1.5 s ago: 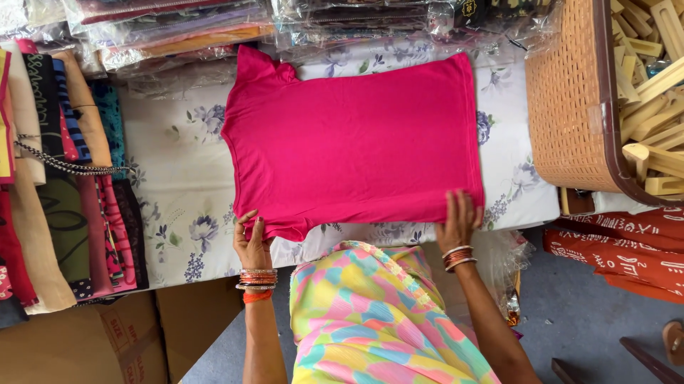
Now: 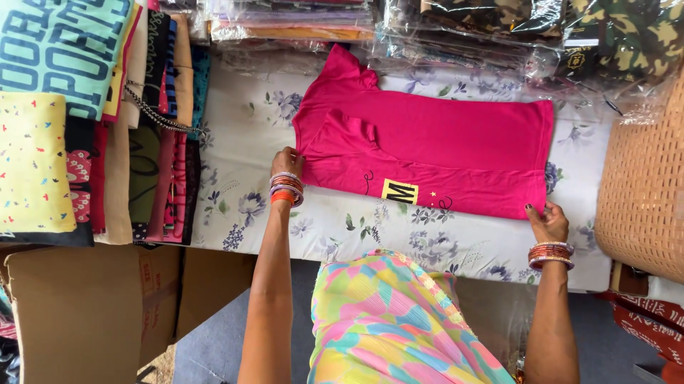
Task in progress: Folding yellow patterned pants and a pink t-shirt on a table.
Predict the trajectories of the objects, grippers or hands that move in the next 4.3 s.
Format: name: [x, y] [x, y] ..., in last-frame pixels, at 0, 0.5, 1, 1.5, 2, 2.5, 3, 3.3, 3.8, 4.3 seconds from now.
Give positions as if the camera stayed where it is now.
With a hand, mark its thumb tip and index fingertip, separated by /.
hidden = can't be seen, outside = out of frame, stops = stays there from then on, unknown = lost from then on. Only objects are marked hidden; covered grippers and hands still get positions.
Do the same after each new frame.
pink t-shirt: [422, 149] [421, 148] [417, 149] [412, 150] [411, 152] [408, 151] [404, 150] [407, 150] [408, 154] [417, 152]
left hand: [302, 156]/[296, 154] [306, 160]/[298, 159] [296, 171]/[292, 171] [292, 199]/[287, 198] [303, 194]/[298, 182] [353, 195]/[352, 189] [361, 191]/[361, 186] [365, 192]/[365, 184] [357, 212]/[348, 185] [313, 193]/[294, 174]
right hand: [528, 206]/[543, 200] [527, 209]/[534, 209] [536, 219]/[534, 221] [525, 230]/[526, 234] [523, 220]/[526, 234] [518, 211]/[530, 217] [509, 200]/[512, 192] [494, 201]/[508, 187] [460, 207]/[486, 188] [502, 207]/[533, 192]

